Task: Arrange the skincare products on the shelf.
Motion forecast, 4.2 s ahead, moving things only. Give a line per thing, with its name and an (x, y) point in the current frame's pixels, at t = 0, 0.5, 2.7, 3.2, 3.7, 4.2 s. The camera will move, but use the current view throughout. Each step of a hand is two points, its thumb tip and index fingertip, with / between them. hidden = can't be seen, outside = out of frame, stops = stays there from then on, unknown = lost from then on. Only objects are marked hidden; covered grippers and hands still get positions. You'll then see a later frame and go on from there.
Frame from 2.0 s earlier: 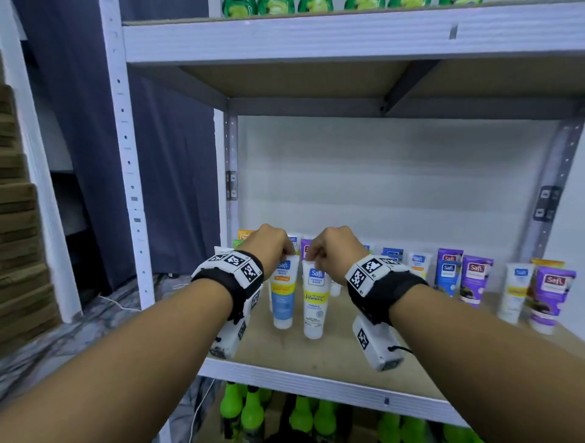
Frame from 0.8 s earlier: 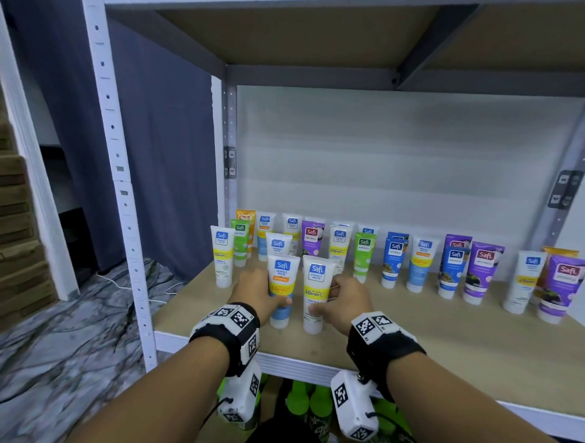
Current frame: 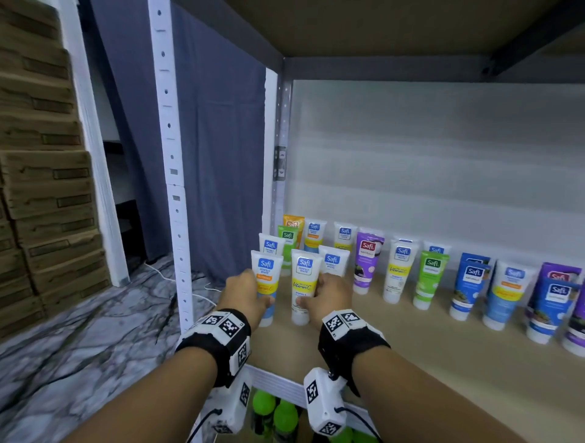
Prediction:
white Safi tube with yellow band: (303, 286) (298, 277) stops
right hand: (294, 300)/(306, 288) (292, 287)/(304, 279) unknown

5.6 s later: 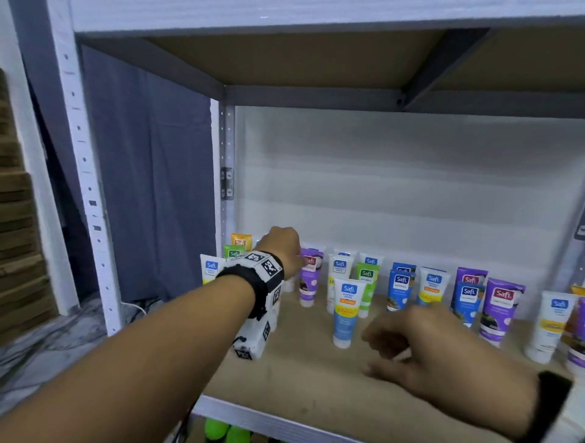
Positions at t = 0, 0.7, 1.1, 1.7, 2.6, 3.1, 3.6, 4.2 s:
orange Safi tube: (241, 241) (241, 241) (243, 248) (238, 239) (308, 210) (333, 313) (334, 343) (334, 340)
white, yellow and light blue Safi tube: (261, 253) (261, 253) (259, 255) (260, 250) (335, 222) (377, 321) (373, 349) (371, 346)

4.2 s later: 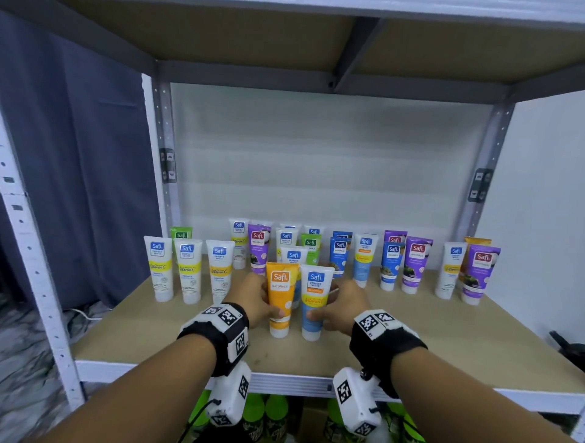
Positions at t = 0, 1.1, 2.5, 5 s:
orange Safi tube: (281, 298) (284, 286) hidden (350, 284)
white, yellow and light blue Safi tube: (314, 301) (322, 279) stops
left hand: (286, 313)/(282, 297) (287, 297)/(280, 284) unknown
right hand: (307, 317)/(316, 295) (317, 290)/(325, 275) unknown

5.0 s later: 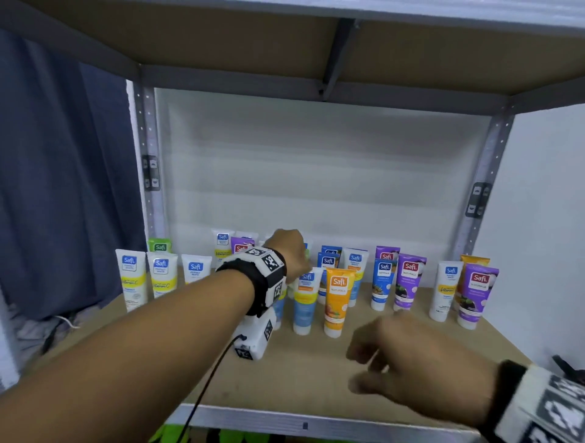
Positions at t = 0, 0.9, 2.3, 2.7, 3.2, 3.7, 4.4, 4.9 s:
purple Safi tube: (241, 246) (239, 254) (218, 218) (199, 311) (208, 343) (208, 338) (128, 333) (95, 317)
white Safi tube with yellow band: hidden (268, 260) (270, 223) (262, 307) (264, 335) (269, 331) (187, 328) (157, 311)

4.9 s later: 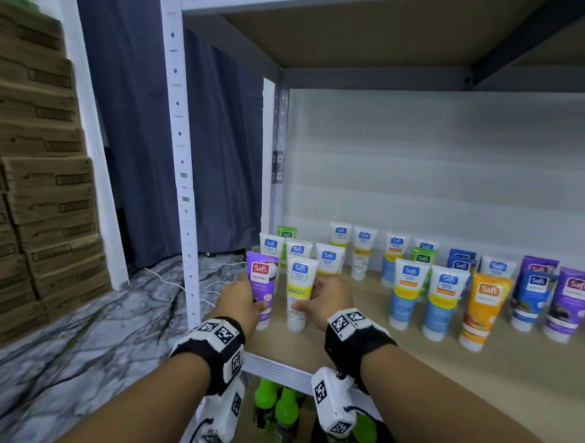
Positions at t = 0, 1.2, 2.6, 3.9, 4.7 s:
white Safi tube with yellow band: (299, 292) (294, 279) stops
right hand: (290, 307)/(298, 291) (286, 289)/(298, 275) unknown

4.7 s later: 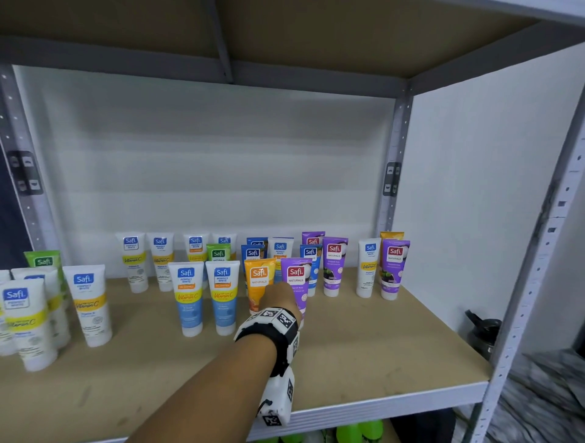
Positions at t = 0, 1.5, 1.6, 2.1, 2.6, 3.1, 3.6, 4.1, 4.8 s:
dark blue Safi tube: (251, 254) (251, 254) (251, 254) (251, 254) (251, 254) (251, 254) (252, 259) (245, 250) (229, 200)
white, yellow and light blue Safi tube: (281, 251) (281, 251) (281, 251) (281, 251) (281, 251) (281, 251) (279, 256) (279, 251) (262, 198)

